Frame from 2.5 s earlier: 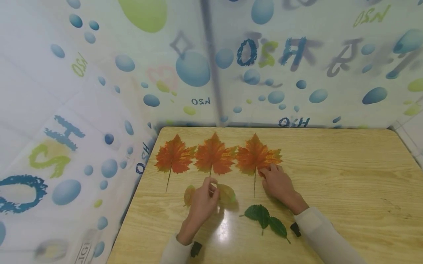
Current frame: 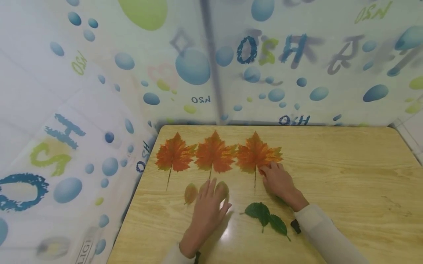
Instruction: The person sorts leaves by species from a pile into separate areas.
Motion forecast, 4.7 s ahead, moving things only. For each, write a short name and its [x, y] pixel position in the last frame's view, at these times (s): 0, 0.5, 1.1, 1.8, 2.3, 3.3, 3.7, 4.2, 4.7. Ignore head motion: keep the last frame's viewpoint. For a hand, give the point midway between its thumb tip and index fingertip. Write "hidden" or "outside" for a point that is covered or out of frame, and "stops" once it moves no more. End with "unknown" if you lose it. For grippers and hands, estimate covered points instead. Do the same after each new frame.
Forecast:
dark green leaf: hidden hidden hidden hidden hidden [283, 196] [294, 185] [299, 178] [300, 178]
left hand: [224, 195] [239, 199] [249, 178] [250, 176] stops
right hand: [259, 173] [258, 173] [259, 173] [260, 174] [260, 174] [277, 202] [287, 191] [292, 182] [283, 191]

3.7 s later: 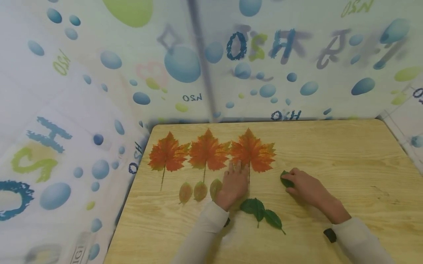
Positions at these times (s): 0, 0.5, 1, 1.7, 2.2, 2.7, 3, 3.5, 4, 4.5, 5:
dark green leaf: [287, 180] [292, 172] stops
dark green leaf: [273, 219] [273, 219] [273, 219] [272, 220] [273, 215] [278, 207] [281, 203] [288, 195] [304, 176] [309, 175] [308, 175]
dark green leaf: [248, 206] [248, 206] [248, 206] [250, 206] [250, 207] [248, 208] [245, 212] stops
right hand: [281, 185] [286, 177] [276, 186] [270, 220] [270, 215] [275, 208] [278, 203] [285, 193] [303, 175] [309, 172] [309, 173]

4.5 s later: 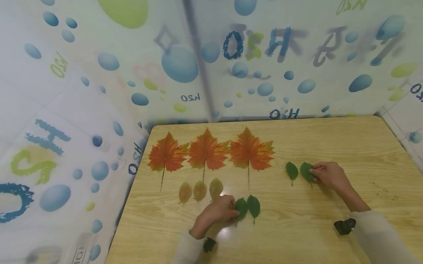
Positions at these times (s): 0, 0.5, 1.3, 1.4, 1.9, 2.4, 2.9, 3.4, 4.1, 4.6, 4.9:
dark green leaf: [254, 206] [254, 206] [254, 206] [254, 206] [254, 206] [256, 204] [262, 198] [271, 189] [307, 171] [318, 170] [322, 170]
right hand: [308, 170] [308, 171] [312, 168] [309, 168] [266, 198] [254, 209] [261, 202] [271, 192] [308, 170] [319, 169] [323, 170]

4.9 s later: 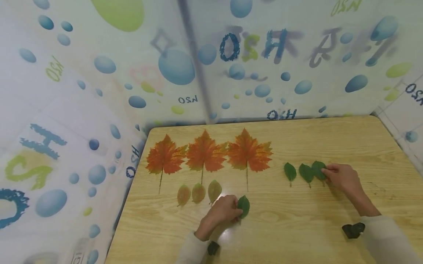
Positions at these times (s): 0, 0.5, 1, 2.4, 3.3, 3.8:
dark green leaf: [243, 206] [244, 206] [249, 198] [274, 172] stops
left hand: [236, 212] [236, 213] [243, 202] [270, 176] stops

